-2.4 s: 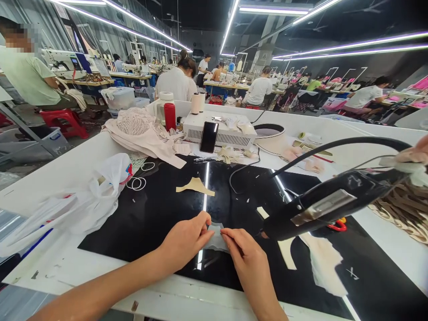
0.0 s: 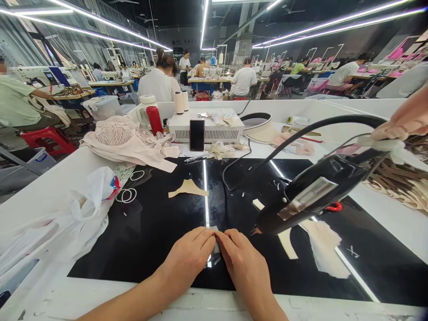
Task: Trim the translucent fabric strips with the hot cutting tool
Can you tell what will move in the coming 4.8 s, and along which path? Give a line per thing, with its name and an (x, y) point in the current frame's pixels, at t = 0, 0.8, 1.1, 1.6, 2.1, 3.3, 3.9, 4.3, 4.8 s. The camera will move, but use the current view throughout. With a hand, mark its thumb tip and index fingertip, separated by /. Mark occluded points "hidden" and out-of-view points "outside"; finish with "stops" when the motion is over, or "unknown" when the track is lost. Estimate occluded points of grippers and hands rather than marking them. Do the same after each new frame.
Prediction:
translucent grey fabric piece: (215, 243) (223, 246) (225, 250) stops
black hot cutting tool: (313, 192) (313, 192) (313, 192) (276, 192) (257, 196) (259, 193) (254, 195) (248, 194) (284, 201)
left hand: (206, 244)/(218, 241) (213, 244)/(219, 241) (213, 249)/(219, 249) stops

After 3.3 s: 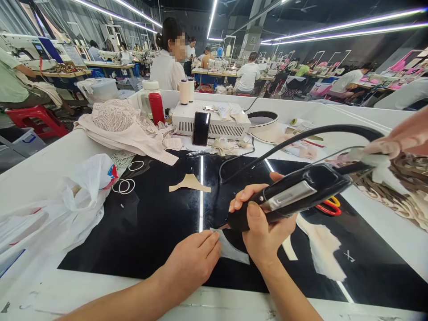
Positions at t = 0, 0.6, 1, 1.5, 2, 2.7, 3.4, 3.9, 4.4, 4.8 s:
translucent grey fabric piece: (228, 248) (230, 248) (229, 248) (229, 248) (231, 248) (227, 246) (228, 247) (237, 255) (222, 244) (221, 243)
black hot cutting tool: (289, 194) (280, 195) (273, 195) (317, 205) (363, 239) (369, 241) (362, 239) (356, 240) (366, 242) (358, 242)
left hand: (214, 249)/(220, 244) (215, 249)/(219, 244) (217, 248)/(220, 244) (214, 248)/(222, 244) (220, 252)/(225, 248) (233, 264)/(239, 254) (231, 262)/(238, 257) (236, 256)/(240, 253) (232, 261)/(242, 258) (231, 262)/(241, 262)
right hand: (245, 199)/(268, 179) (240, 199)/(262, 179) (237, 200)/(258, 179) (269, 209)/(292, 186) (296, 238)/(327, 212) (301, 238)/(325, 210) (296, 233)/(323, 209) (290, 235)/(320, 210) (295, 237)/(321, 211) (291, 239)/(318, 213)

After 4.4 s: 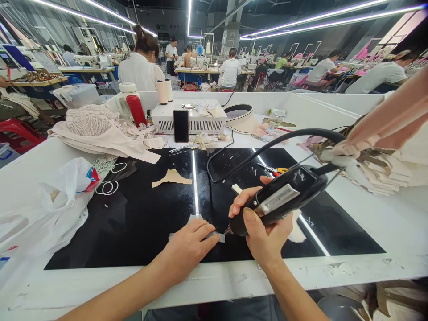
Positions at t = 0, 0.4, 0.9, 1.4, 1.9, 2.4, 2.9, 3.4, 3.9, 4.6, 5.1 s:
translucent grey fabric piece: (203, 228) (201, 227) (201, 227) (201, 226) (200, 227) (192, 231) (189, 236) (187, 238) (185, 240) (186, 241) (184, 244)
black hot cutting tool: (279, 198) (276, 199) (276, 199) (281, 201) (279, 205) (238, 194) (207, 189) (204, 193) (202, 198) (205, 198) (202, 201)
left hand: (211, 241)/(219, 237) (210, 242)/(219, 241) (213, 247)/(220, 244) (218, 252)/(222, 244) (214, 251)/(221, 244) (173, 246)/(176, 235) (175, 244)/(175, 241) (173, 242)/(174, 245) (171, 250)/(177, 241) (173, 244)/(174, 246) (171, 248)/(172, 248)
right hand: (241, 205)/(261, 182) (239, 208)/(260, 184) (239, 208)/(262, 183) (244, 209)/(265, 185) (245, 213)/(263, 188) (206, 211)/(222, 180) (178, 201)/(196, 176) (174, 209)/(191, 183) (173, 213)/(190, 187) (175, 214)/(192, 188) (171, 218)/(188, 191)

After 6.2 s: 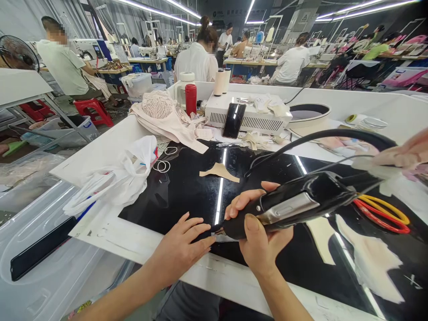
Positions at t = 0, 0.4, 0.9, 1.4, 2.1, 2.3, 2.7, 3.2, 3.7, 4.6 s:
translucent grey fabric piece: (225, 238) (224, 238) (219, 238) (218, 239) (234, 234) (235, 236) (238, 236) (240, 237) (243, 239) (244, 241)
black hot cutting tool: (288, 204) (283, 203) (292, 213) (287, 217) (331, 199) (325, 197) (333, 220) (349, 231) (351, 219) (337, 210)
left hand: (208, 244)/(216, 239) (208, 245)/(216, 239) (204, 239)/(209, 239) (205, 240)/(214, 237) (220, 242)/(243, 222) (220, 249)/(242, 226) (225, 256)/(248, 226) (226, 257)/(244, 231) (225, 258)/(241, 252) (225, 262)/(243, 255)
right hand: (245, 211)/(265, 187) (238, 207)/(256, 186) (247, 219)/(266, 195) (239, 221)/(258, 195) (272, 201)/(308, 177) (272, 204)/(297, 178) (287, 220)/(307, 194) (297, 230)/(318, 203) (299, 218)/(321, 194) (281, 212)/(305, 188)

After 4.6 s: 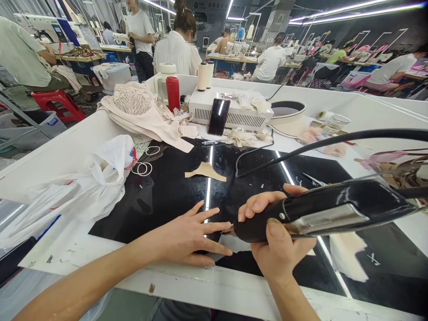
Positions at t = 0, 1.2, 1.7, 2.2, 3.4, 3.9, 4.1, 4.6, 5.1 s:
translucent grey fabric piece: (231, 241) (224, 242) (220, 245) (217, 249) (221, 241) (215, 238) (214, 226) (215, 225) (217, 229)
black hot cutting tool: (321, 212) (328, 232) (318, 236) (310, 240) (381, 233) (378, 229) (375, 222) (342, 201) (318, 191)
left hand: (214, 266)/(231, 256) (212, 262)/(227, 242) (212, 266)/(231, 238) (212, 264)/(236, 231) (201, 216)/(207, 216) (201, 219)/(197, 222) (205, 203)/(201, 206) (221, 252)/(230, 216) (221, 258)/(233, 217)
right hand: (267, 216)/(289, 189) (274, 236)/(289, 201) (260, 237)/(276, 205) (250, 243)/(268, 212) (316, 229)/(336, 204) (307, 228)/(327, 203) (303, 222)/(324, 198) (288, 203)/(306, 182) (268, 196)/(287, 177)

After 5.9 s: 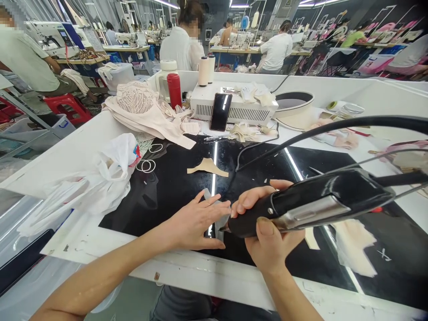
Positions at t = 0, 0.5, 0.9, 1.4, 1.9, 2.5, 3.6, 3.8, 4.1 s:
translucent grey fabric piece: (219, 225) (219, 222) (220, 222) (219, 223) (219, 224) (219, 224) (220, 224) (223, 224) (234, 234)
black hot cutting tool: (309, 202) (328, 187) (321, 185) (323, 189) (317, 196) (317, 206) (323, 222) (342, 218) (379, 209)
left hand: (224, 251)/(237, 209) (225, 251)/(233, 205) (224, 252)/(225, 224) (223, 251)/(227, 222) (223, 253)/(229, 222) (223, 254)/(235, 214) (224, 254)/(232, 220) (221, 248)/(224, 226) (223, 245)/(228, 239)
right hand: (254, 214)/(272, 186) (278, 192)/(298, 171) (268, 194)/(288, 172) (269, 196)/(288, 175) (263, 201)/(280, 180) (263, 212)/(280, 187) (268, 227)/(282, 200) (281, 223)/(299, 197) (315, 208)/(339, 189)

